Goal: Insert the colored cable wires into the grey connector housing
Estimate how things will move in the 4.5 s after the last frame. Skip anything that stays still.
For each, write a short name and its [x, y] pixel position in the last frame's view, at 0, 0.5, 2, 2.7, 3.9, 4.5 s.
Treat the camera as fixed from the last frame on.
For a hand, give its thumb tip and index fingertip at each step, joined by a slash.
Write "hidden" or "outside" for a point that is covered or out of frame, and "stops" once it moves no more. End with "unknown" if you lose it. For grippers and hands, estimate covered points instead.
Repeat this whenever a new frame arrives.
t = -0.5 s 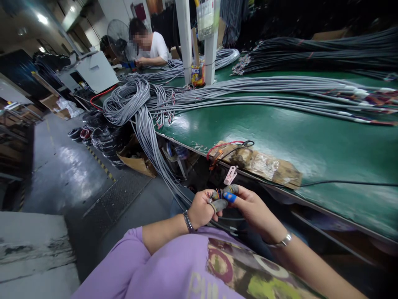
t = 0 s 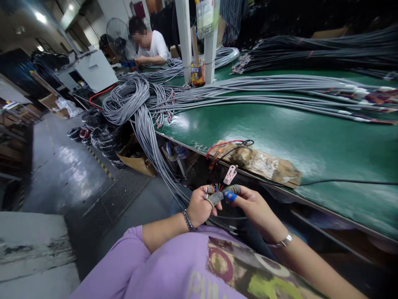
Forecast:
grey cable with colored wire ends: [218, 190] [212, 187] [217, 188] [223, 202] [222, 198] [222, 193]
left hand: [224, 192]/[219, 201] [219, 189]/[216, 196] [221, 188]/[222, 199] [237, 213]/[236, 207] [233, 206]/[224, 208] [229, 198]/[222, 204]
right hand: [224, 193]/[226, 196] [233, 180]/[231, 186] [247, 170]/[234, 180] [226, 200]/[229, 199] [224, 196]/[226, 197] [228, 191]/[229, 196]

